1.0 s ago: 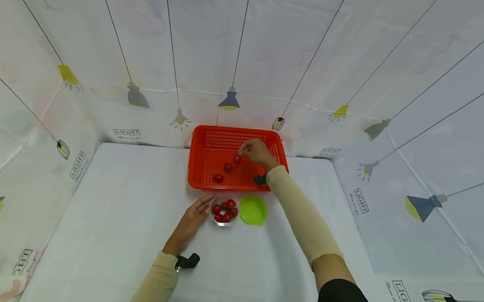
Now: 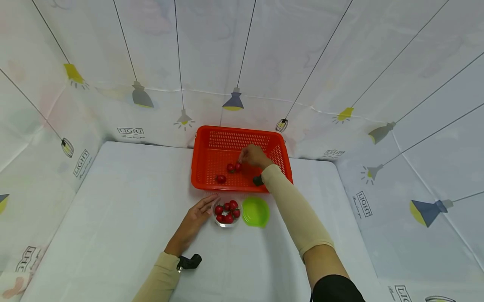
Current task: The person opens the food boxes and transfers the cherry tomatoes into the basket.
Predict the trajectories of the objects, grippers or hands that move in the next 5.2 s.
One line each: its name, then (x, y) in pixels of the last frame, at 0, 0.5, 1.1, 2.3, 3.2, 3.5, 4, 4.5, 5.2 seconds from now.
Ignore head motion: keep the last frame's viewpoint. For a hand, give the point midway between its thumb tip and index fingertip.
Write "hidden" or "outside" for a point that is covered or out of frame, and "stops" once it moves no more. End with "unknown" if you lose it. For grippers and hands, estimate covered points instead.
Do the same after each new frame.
red cherry tomato: (237, 213) (237, 213) (237, 213) (237, 213) (237, 213) (237, 213) (236, 213) (236, 210) (239, 195)
right hand: (248, 161) (247, 161) (245, 147) (249, 197) (243, 208) (243, 210) (245, 210) (246, 205) (251, 191)

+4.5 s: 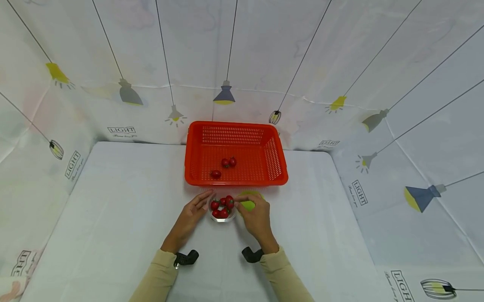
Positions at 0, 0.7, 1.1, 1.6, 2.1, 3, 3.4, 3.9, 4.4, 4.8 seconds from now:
red cherry tomato: (231, 206) (233, 190) (234, 180) (237, 169) (239, 153) (224, 146) (220, 152) (219, 154) (219, 158) (219, 159)
right hand: (241, 200) (244, 185) (245, 176) (249, 165) (251, 150) (234, 142) (229, 146) (228, 149) (226, 153) (226, 155)

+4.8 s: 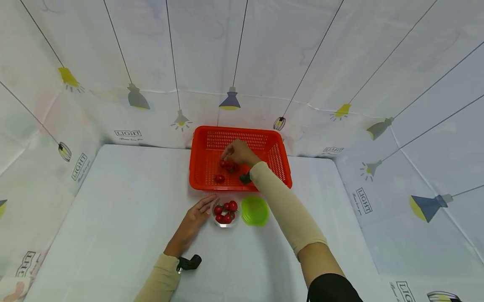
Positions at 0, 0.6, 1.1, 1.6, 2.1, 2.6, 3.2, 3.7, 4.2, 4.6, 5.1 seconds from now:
right hand: (231, 159) (230, 160) (228, 163) (228, 161) (224, 143) (229, 143) (240, 162) (245, 186) (243, 203) (240, 205) (240, 209)

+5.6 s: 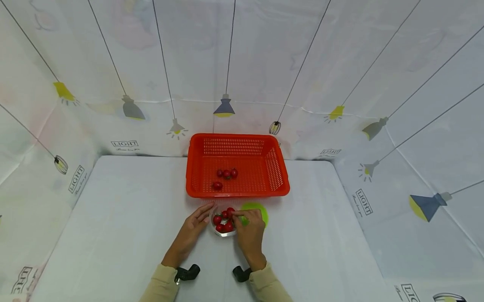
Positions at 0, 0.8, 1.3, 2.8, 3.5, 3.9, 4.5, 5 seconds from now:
red cherry tomato: (231, 211) (228, 203) (226, 184) (212, 164) (212, 171) (211, 170) (204, 176) (204, 176)
right hand: (239, 212) (238, 200) (235, 179) (223, 159) (222, 166) (221, 167) (223, 156) (236, 177)

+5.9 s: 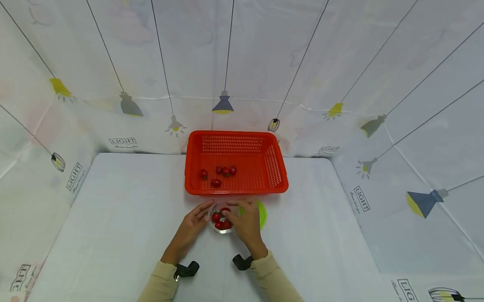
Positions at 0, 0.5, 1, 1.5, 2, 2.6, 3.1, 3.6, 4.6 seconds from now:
red cherry tomato: (216, 217) (216, 217) (216, 218) (219, 214) (220, 210) (218, 193) (218, 174) (216, 166) (212, 169)
right hand: (231, 206) (226, 208) (224, 210) (227, 206) (228, 202) (229, 185) (229, 167) (226, 159) (221, 163)

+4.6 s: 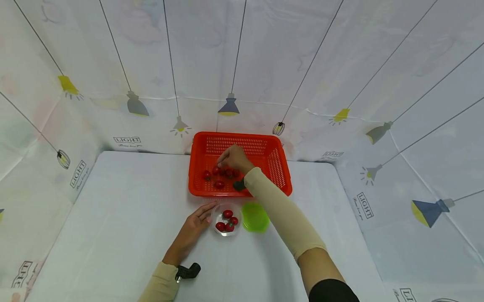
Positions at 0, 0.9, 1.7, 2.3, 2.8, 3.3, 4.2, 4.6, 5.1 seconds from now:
red cherry tomato: (228, 214) (228, 214) (228, 214) (228, 214) (228, 214) (223, 214) (223, 210) (223, 194) (225, 171)
right hand: (225, 165) (227, 160) (242, 172) (238, 205) (235, 210) (228, 213) (228, 209) (229, 194) (231, 171)

